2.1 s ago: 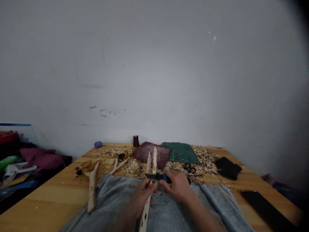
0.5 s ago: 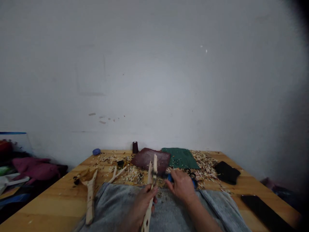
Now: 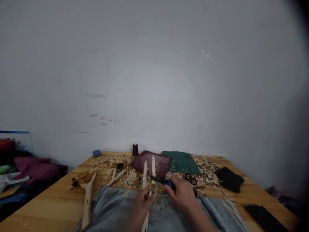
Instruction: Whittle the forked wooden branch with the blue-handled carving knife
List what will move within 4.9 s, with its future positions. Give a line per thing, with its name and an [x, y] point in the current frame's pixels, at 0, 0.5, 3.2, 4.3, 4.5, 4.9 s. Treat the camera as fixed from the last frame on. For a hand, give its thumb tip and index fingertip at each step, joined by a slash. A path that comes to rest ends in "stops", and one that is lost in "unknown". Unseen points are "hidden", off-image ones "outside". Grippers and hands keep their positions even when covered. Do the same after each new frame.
forked wooden branch: [147, 198] [146, 201] [152, 205] stops
blue-handled carving knife: [170, 184] [166, 189] [166, 188] [172, 185] [173, 181] [169, 184]
left hand: [157, 192]/[153, 199] [156, 192]/[155, 197] [156, 193]/[159, 193] [156, 193]/[160, 197] [156, 193]/[159, 199] [157, 193]/[159, 201]
right hand: [166, 184]/[169, 183] [161, 191]/[166, 189] [162, 191]/[166, 190] [167, 183]/[168, 187] [168, 181]/[169, 186] [165, 186]/[168, 186]

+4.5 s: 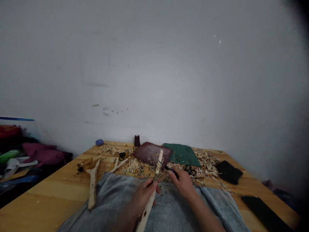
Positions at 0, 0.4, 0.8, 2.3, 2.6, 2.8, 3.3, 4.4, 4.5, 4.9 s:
blue-handled carving knife: [174, 171] [170, 174] [170, 174] [169, 174] [169, 175] [169, 174] [182, 166] [169, 176] [169, 175] [169, 173]
left hand: [157, 181]/[160, 186] [158, 182]/[159, 188] [158, 182]/[158, 192] [158, 182]/[155, 194] [158, 182]/[155, 194] [158, 181]/[156, 194] [163, 186]/[160, 200] [158, 182]/[157, 194] stops
right hand: [169, 171]/[169, 175] [165, 175]/[169, 176] [166, 175]/[170, 175] [165, 176]/[168, 176] [165, 176]/[168, 176] [165, 175]/[168, 174] [178, 165]/[180, 170] [165, 177]/[168, 177] [165, 177]/[168, 177] [165, 175]/[169, 174]

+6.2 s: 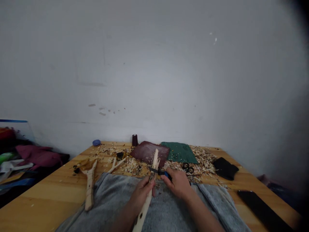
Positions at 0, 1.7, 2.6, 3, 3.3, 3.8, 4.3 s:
blue-handled carving knife: [167, 174] [166, 175] [167, 172] [168, 167] [170, 170] [165, 175] [166, 173]
right hand: [163, 175]/[165, 176] [162, 176]/[166, 176] [163, 173]/[165, 175] [168, 167]/[167, 177] [166, 171]/[167, 175] [161, 177]/[163, 175] [162, 174]/[166, 173]

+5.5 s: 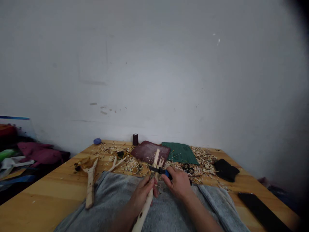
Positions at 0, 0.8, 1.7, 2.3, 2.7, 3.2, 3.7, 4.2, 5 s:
blue-handled carving knife: [167, 173] [179, 164] [169, 173] [165, 178] [165, 177] [170, 173] [166, 177] stops
left hand: [154, 178]/[157, 184] [155, 179]/[157, 185] [158, 182]/[159, 190] [155, 178]/[156, 184] [155, 178]/[156, 185] [155, 178]/[156, 186] [155, 178]/[156, 185] [155, 179]/[156, 187] [157, 180]/[156, 190]
right hand: [163, 174]/[166, 173] [178, 161]/[174, 168] [165, 174]/[165, 172] [166, 179]/[165, 178] [167, 178]/[166, 175] [168, 175]/[169, 174] [165, 180]/[165, 179] [168, 178]/[167, 176] [167, 179]/[167, 177]

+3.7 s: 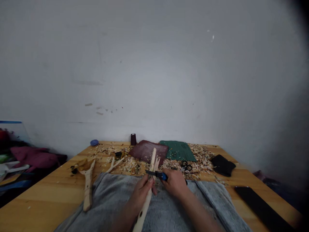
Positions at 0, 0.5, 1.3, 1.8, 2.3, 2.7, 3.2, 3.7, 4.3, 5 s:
blue-handled carving knife: [164, 176] [165, 175] [165, 176] [165, 174] [168, 172] [167, 172] [166, 174] [165, 175] [165, 174] [173, 168]
left hand: [153, 178]/[155, 184] [153, 178]/[155, 186] [155, 179]/[154, 189] [156, 179]/[155, 193] [157, 181]/[156, 196] [156, 182]/[154, 193] [153, 180]/[152, 191] [154, 182]/[153, 191] [154, 181]/[152, 192] [154, 184]/[152, 194]
right hand: [163, 178]/[164, 177] [166, 176]/[165, 174] [166, 177]/[165, 175] [169, 176]/[166, 173] [169, 175]/[169, 173] [169, 175]/[168, 173] [167, 177]/[166, 175] [167, 178]/[166, 175] [168, 176]/[166, 173] [171, 170]/[173, 169]

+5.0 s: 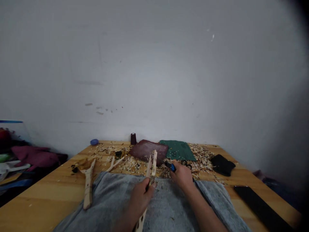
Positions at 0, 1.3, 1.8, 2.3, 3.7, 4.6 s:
blue-handled carving knife: [173, 168] [166, 174] [168, 174] [162, 178] [162, 177] [165, 174]
left hand: [153, 184]/[152, 193] [155, 184]/[151, 194] [153, 182]/[151, 191] [150, 182]/[149, 188] [150, 185]/[151, 183] [150, 184]/[151, 184]
right hand: [171, 169]/[173, 169] [169, 176]/[167, 174] [167, 177]/[167, 177] [165, 180]/[164, 177] [165, 179]/[164, 176] [166, 176]/[166, 174]

